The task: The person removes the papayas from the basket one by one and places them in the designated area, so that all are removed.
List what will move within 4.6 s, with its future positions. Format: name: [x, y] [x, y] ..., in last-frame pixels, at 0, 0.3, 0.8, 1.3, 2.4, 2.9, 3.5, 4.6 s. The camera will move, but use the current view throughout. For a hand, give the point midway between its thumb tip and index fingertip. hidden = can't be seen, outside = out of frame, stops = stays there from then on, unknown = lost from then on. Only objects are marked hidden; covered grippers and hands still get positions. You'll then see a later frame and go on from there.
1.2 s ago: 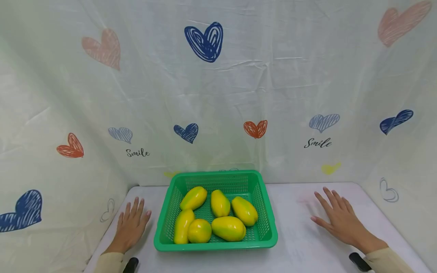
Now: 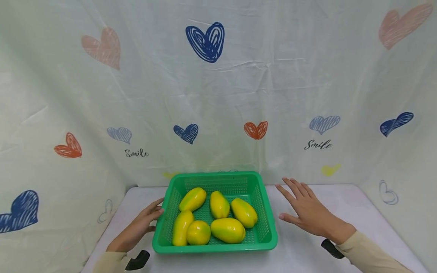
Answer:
yellow papaya: [244, 212] [244, 212] [244, 212] [244, 212] [243, 213] [244, 210] [267, 196] [296, 206]
right hand: [277, 202] [269, 203] [254, 205] [240, 210] [240, 219] [241, 214] [264, 198] [292, 209]

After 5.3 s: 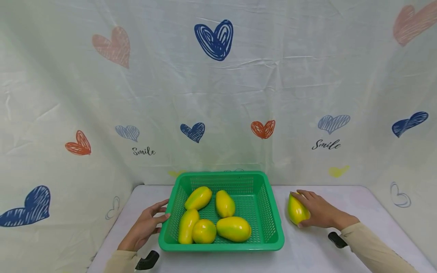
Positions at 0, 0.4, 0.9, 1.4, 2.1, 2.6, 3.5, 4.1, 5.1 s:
right hand: [294, 213] [295, 212] [296, 212] [288, 205] [254, 214] [237, 225] [229, 234] [233, 236] [233, 231]

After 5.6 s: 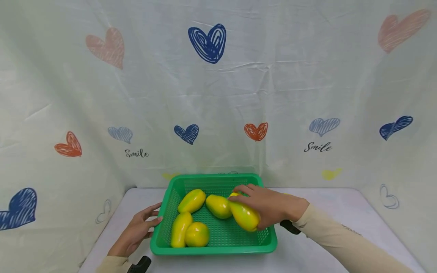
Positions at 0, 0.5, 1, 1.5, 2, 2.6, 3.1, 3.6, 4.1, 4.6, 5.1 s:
yellow papaya: [244, 212] [273, 198] [298, 194] [311, 199] [313, 206] [309, 208] stops
right hand: [239, 217] [269, 200] [295, 197] [308, 202] [310, 209] [307, 212] [306, 214] [306, 212] [291, 204] [275, 204] [262, 204]

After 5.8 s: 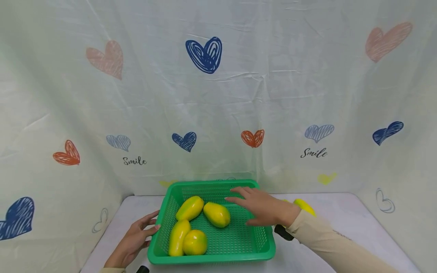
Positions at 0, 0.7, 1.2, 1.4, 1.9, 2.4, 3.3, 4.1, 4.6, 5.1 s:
yellow papaya: [217, 215] [217, 215] [217, 215] [217, 215] [219, 216] [223, 219] [249, 204] [286, 205] [309, 206] [326, 207]
right hand: [235, 214] [219, 217] [215, 219] [214, 219] [215, 223] [218, 225] [244, 209] [281, 207] [303, 210] [319, 212]

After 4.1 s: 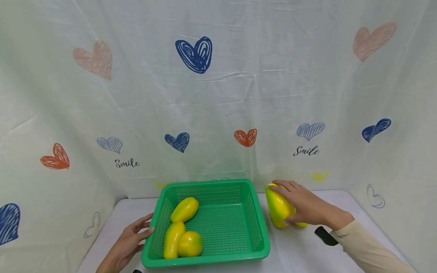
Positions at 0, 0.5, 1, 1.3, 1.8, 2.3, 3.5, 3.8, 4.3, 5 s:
yellow papaya: [280, 203] [302, 204] [318, 204] [321, 204] [324, 207] [324, 212] [318, 210] stops
right hand: [275, 206] [297, 208] [312, 210] [316, 209] [320, 213] [320, 217] [316, 215] [317, 214] [315, 205] [273, 207]

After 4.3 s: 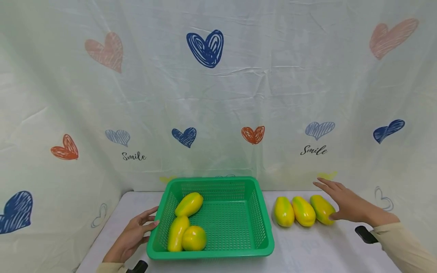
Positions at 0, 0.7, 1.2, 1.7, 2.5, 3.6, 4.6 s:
yellow papaya: [194, 238] [194, 238] [194, 238] [194, 238] [194, 238] [217, 239] [229, 238]
right hand: [320, 205] [279, 205] [254, 211] [227, 220] [195, 243] [216, 246] [226, 242]

